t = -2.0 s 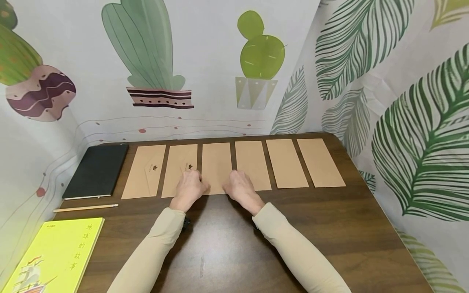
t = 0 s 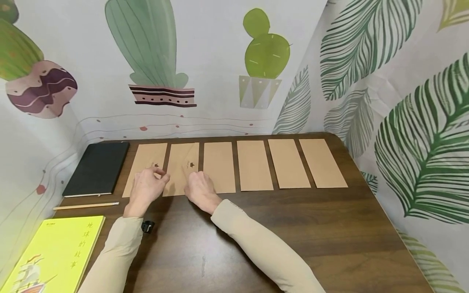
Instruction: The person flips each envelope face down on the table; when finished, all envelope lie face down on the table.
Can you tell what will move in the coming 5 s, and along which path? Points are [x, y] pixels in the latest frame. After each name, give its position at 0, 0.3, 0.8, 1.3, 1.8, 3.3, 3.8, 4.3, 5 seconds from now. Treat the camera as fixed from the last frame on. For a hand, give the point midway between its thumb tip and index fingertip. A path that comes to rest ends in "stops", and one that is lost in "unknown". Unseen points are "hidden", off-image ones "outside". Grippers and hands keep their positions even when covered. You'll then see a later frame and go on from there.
left hand: [166, 174] [165, 176] [168, 177] [168, 173] [170, 177] [171, 175] [161, 178] [165, 183] [166, 187]
right hand: [191, 190] [193, 189] [196, 188] [195, 182] [195, 179] [181, 184] [186, 187] [190, 185] [191, 190]

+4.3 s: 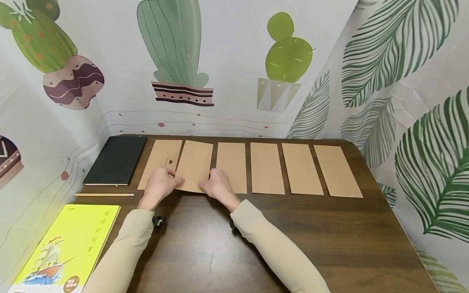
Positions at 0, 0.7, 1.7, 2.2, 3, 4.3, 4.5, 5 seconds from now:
left hand: [180, 179] [180, 183] [171, 174] [145, 174] [146, 181] [145, 176] [145, 173] [143, 173]
right hand: [203, 182] [203, 187] [194, 183] [168, 186] [164, 180] [167, 180] stops

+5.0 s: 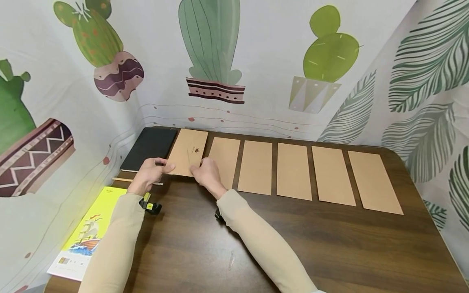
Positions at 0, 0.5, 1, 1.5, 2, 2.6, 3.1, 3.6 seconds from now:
left hand: [173, 165] [176, 169] [185, 160] [181, 162] [165, 160] [169, 171] [170, 173] [171, 176]
right hand: [195, 171] [195, 165] [187, 159] [183, 165] [186, 176] [192, 176] stops

